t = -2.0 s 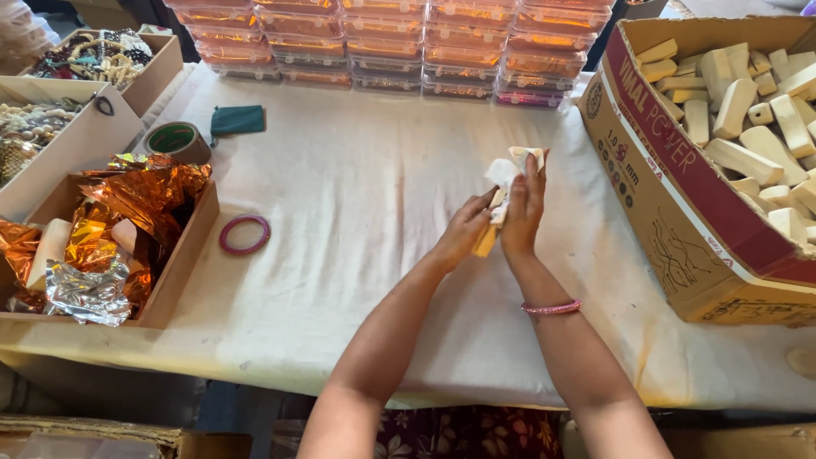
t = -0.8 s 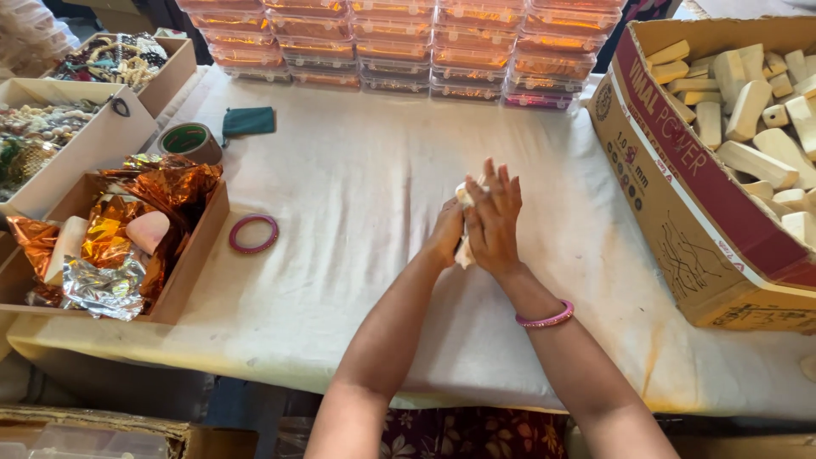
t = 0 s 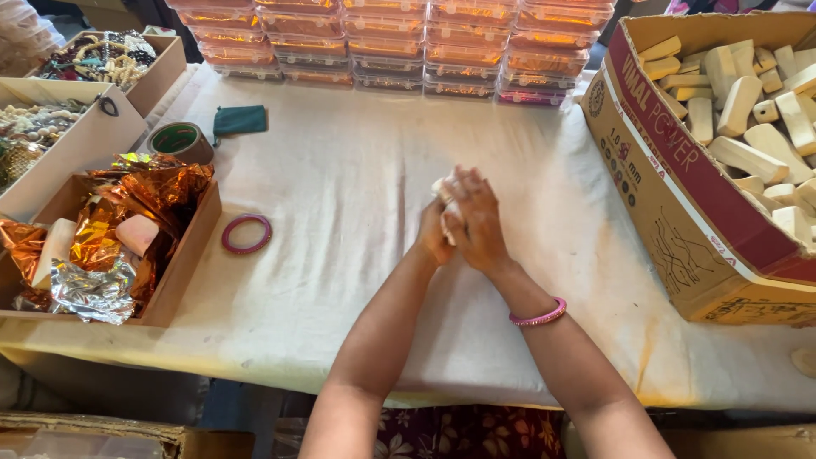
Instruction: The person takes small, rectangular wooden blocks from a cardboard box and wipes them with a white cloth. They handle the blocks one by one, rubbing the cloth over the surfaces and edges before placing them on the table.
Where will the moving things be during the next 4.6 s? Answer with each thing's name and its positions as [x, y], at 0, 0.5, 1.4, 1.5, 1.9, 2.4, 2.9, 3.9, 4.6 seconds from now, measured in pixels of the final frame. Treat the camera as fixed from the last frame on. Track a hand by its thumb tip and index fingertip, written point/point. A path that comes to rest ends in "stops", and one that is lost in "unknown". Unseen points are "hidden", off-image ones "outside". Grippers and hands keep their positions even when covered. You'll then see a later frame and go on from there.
white cloth: [446, 204] [487, 190] [491, 181] [491, 181] [499, 187] [489, 182] [470, 181] [458, 203] [468, 205]
rectangular wooden block: hidden hidden [485, 209] [485, 209] [495, 214] [477, 204] [461, 196] [432, 184] [458, 218]
left hand: [445, 186]/[464, 183] [477, 217]/[485, 191] [490, 222]/[494, 197] [487, 220]/[493, 196] [496, 225]/[502, 200] [489, 221]/[492, 194] [460, 179]/[455, 158] [434, 185]/[414, 168] [469, 229]/[444, 164]
right hand: [440, 218]/[439, 185] [492, 185]/[488, 182] [505, 182]/[491, 186] [502, 182]/[490, 186] [511, 181]/[493, 183] [505, 182]/[491, 189] [484, 193]/[469, 189] [452, 212]/[462, 194] [475, 208]/[474, 189]

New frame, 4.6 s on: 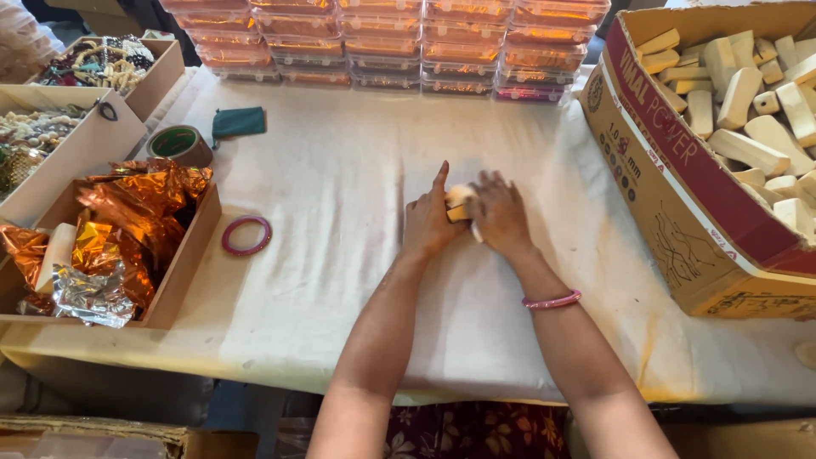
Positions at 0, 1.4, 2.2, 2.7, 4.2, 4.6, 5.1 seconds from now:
white cloth: [467, 200] [478, 183] [498, 165] [458, 244] [503, 189] [478, 191] [483, 209]
rectangular wooden block: [456, 213] [466, 205] [459, 187] [454, 174] [411, 214] stops
rectangular wooden block: hidden hidden hidden [487, 197] [487, 197] [478, 202] [466, 208]
left hand: [468, 224]/[441, 158] [479, 222]/[468, 185] [479, 192]/[486, 180] [451, 178]/[442, 151] [481, 231]/[485, 212] [474, 228]/[474, 211] [468, 203]/[459, 183]
right hand: [473, 202]/[472, 184] [487, 190]/[478, 173] [496, 185]/[498, 162] [463, 199]/[458, 184] [505, 191]/[511, 173] [487, 199]/[496, 184] [480, 205]/[482, 189]

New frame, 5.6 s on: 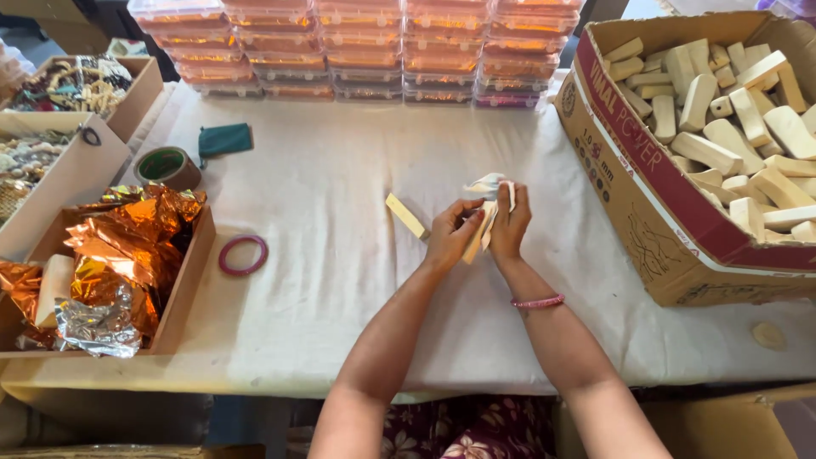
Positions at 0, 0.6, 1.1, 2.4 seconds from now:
white cloth: [491, 195] [467, 196] [452, 191] [560, 206]
rectangular wooden block: [407, 217] [407, 217] [407, 217] [428, 201]
rectangular wooden block: [477, 236] [460, 246] [454, 210] hidden
left hand: [479, 212]/[482, 202] [462, 213]/[469, 201] [447, 205]/[447, 189] [429, 199]/[420, 175]
right hand: [504, 186]/[499, 185] [470, 201]/[471, 189] [449, 206]/[458, 186] [460, 220]/[478, 201]

